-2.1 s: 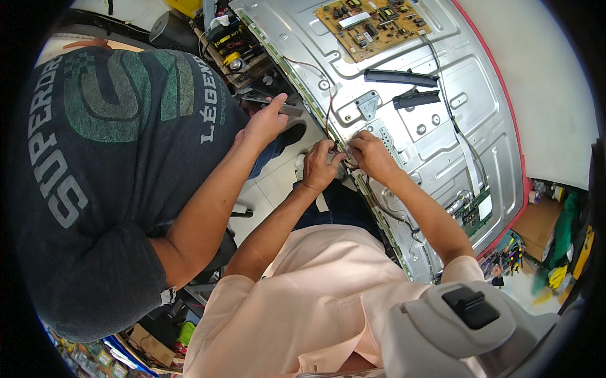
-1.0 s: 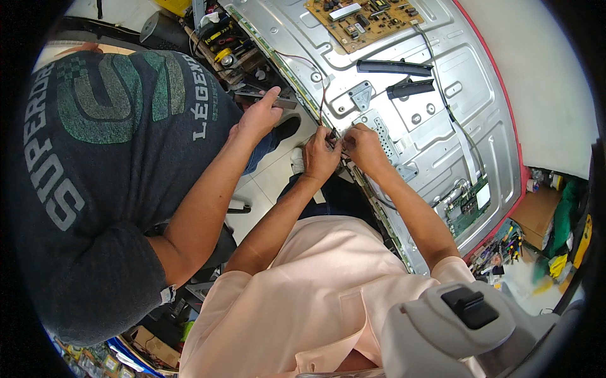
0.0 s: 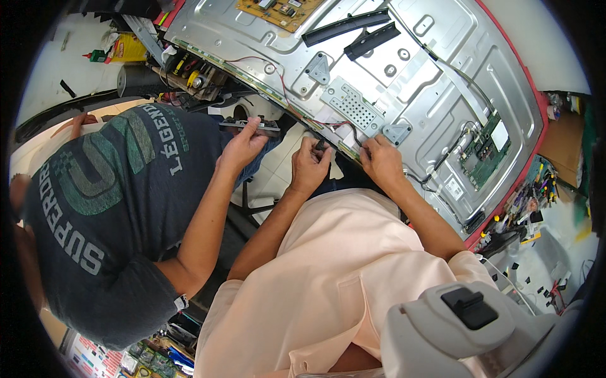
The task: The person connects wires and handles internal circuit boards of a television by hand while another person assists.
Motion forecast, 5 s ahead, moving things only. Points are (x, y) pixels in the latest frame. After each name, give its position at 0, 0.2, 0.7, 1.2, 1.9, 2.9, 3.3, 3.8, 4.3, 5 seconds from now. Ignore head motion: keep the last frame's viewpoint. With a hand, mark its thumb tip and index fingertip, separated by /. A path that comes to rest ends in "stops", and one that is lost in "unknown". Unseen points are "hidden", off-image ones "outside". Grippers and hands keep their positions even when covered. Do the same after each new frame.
red and black wire harness: (355, 135) (354, 134) (350, 134) (349, 134) (348, 137) (345, 138) (346, 138) (354, 114) (356, 114) (359, 124)
small black component: (319, 149) (322, 149) (335, 144) (346, 148) (326, 147) (340, 147) (340, 146) (340, 142) (342, 142) (349, 145)
left hand: (331, 149)/(321, 146) (332, 150)/(323, 147) (338, 149)/(332, 141) (339, 148)/(345, 143) (342, 151)/(326, 144) (344, 151)/(337, 149) (344, 149)/(336, 145) (346, 149)/(337, 146) (345, 148)/(338, 146) (345, 149)/(345, 139)
right hand: (363, 151)/(366, 147) (360, 154)/(362, 149) (349, 152)/(349, 149) (349, 152)/(353, 152) (362, 141)/(350, 131) (355, 151)/(349, 131) (359, 153)/(352, 143) (358, 142)/(354, 136) (354, 143)/(357, 139) (352, 153)/(355, 143)

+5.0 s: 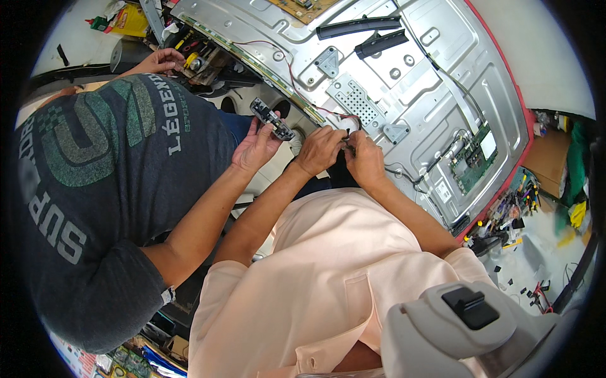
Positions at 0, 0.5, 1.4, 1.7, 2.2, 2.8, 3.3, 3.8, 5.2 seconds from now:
red and black wire harness: (358, 121) (357, 120) (355, 119) (352, 130) (347, 128) stops
small black component: (347, 141) (348, 139) (345, 139) (337, 140) (331, 140) (337, 151) (334, 196) (396, 271) hidden
left hand: (342, 145)/(343, 134) (341, 144)/(345, 133) (342, 145)/(344, 135) (342, 144)/(338, 130) (337, 145)/(332, 130) (342, 164)/(337, 153) (322, 198)/(322, 195) (310, 207)/(311, 201) (266, 200)/(263, 197)
right hand: (348, 148)/(353, 139) (349, 145)/(354, 137) (354, 140)/(358, 133) (362, 142)/(367, 137) (344, 149)/(352, 130) (341, 148)/(334, 145) (339, 193)/(339, 192) (392, 262)/(395, 259) (430, 296)/(431, 298)

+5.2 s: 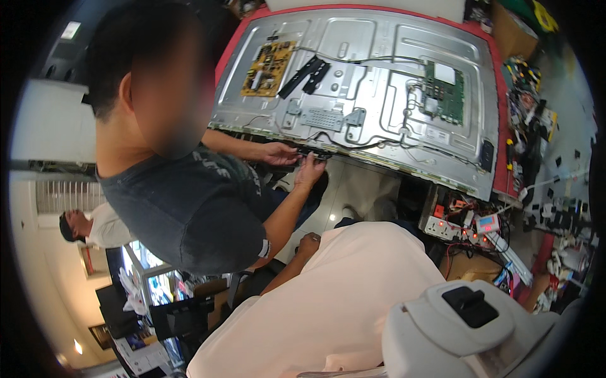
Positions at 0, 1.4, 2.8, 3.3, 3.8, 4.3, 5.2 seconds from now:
black plastic module with circuit board: (313, 153) (313, 153) (313, 158) (310, 157) (310, 164) (310, 169) (314, 164)
left hand: (318, 236)/(317, 237) (304, 189)/(314, 187) (312, 163)/(318, 161) (310, 164)/(317, 158) (311, 172)/(315, 162) (311, 178)/(315, 165) (311, 169)/(316, 162)
right hand: (531, 270)/(534, 273) (325, 137)/(323, 138) stops

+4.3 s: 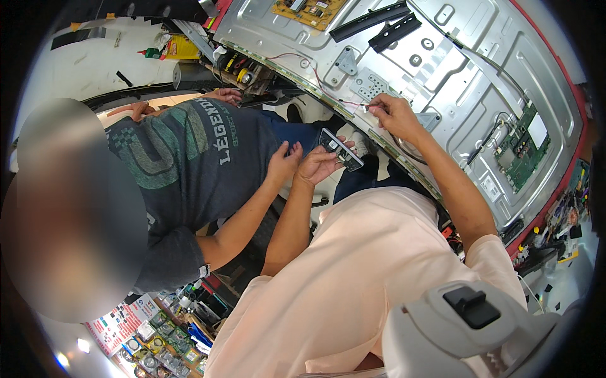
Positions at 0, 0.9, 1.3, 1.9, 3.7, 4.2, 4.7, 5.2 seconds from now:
black plastic module with circuit board: (340, 149) (346, 143) (345, 142) (344, 144) (353, 115) (364, 121) (367, 142) (361, 147)
red and black wire harness: (369, 106) (371, 106) (370, 106) (369, 106) (388, 113) (385, 121) (375, 112) (372, 112)
left hand: (335, 155)/(345, 137) (338, 143)/(347, 131) (340, 144)/(346, 132) (340, 147)/(329, 121) (378, 118)/(381, 126) (375, 122)/(383, 125) (375, 135)/(375, 128) (341, 126)/(369, 126)
right hand: (371, 111)/(372, 109) (372, 111)/(373, 109) (372, 110)/(373, 109) (372, 110)/(372, 109) (383, 127)/(382, 106) (386, 128)/(377, 108) (384, 123)/(374, 111) (381, 124)/(372, 112)

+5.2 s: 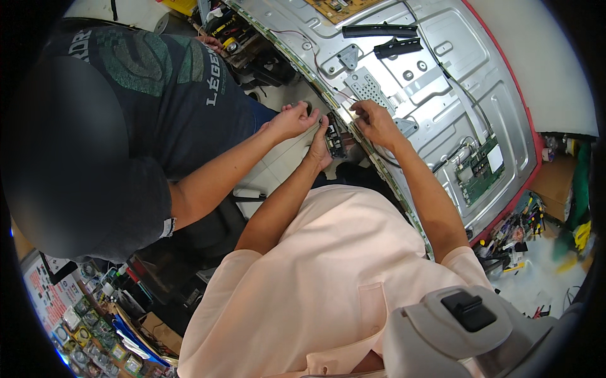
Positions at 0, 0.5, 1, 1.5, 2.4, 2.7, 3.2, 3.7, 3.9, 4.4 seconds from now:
black plastic module with circuit board: (334, 138) (335, 132) (338, 130) (336, 128) (331, 127) (328, 128) (326, 130) (318, 122) (317, 121) (317, 112)
left hand: (321, 114)/(345, 121) (314, 114)/(339, 114) (316, 114)/(343, 112) (318, 111)/(344, 108) (312, 113)/(335, 107) (308, 114)/(333, 109) (328, 148)/(337, 141) (322, 131)/(325, 132) (320, 131)/(324, 131) (324, 127)/(331, 125)
right hand: (360, 121)/(354, 108) (360, 122)/(355, 108) (360, 121)/(355, 108) (361, 115)/(352, 110) (361, 110)/(360, 109) stops

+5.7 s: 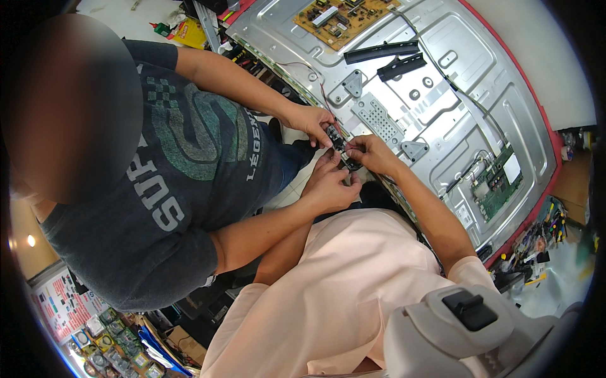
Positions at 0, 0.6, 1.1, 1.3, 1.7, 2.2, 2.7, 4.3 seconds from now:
red and black wire harness: (349, 147) (366, 136) (370, 131) (369, 131) (370, 131) (367, 135) (366, 134) hidden
left hand: (341, 166)/(350, 168) (345, 182)/(344, 171) (343, 166)/(347, 164) (336, 154)/(347, 156) (338, 159)/(350, 160) (341, 161)/(355, 163) (340, 162)/(355, 164) (343, 163)/(355, 159)
right hand: (348, 153)/(347, 149) (366, 140)/(366, 137) (373, 136)/(373, 132) (371, 136)/(371, 131) stops

